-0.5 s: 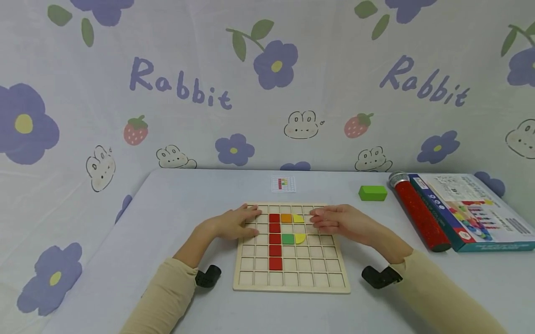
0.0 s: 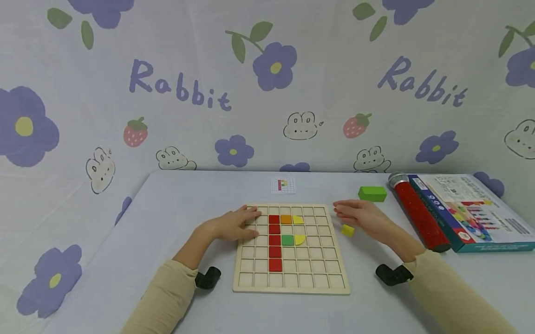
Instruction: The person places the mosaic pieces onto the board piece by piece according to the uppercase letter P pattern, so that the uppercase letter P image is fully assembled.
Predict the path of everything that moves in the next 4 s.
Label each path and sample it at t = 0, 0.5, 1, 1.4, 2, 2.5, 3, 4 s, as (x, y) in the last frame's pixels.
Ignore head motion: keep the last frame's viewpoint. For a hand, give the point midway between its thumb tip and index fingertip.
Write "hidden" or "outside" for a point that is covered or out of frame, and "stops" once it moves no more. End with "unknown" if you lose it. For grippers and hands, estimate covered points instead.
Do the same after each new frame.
yellow square mosaic tile: (348, 230) (348, 230) (347, 230) (349, 227) (334, 219) (315, 223) (303, 227) (300, 230)
right hand: (334, 202) (339, 210) (340, 220) (341, 221) (332, 212) (316, 215) (306, 218) (306, 211)

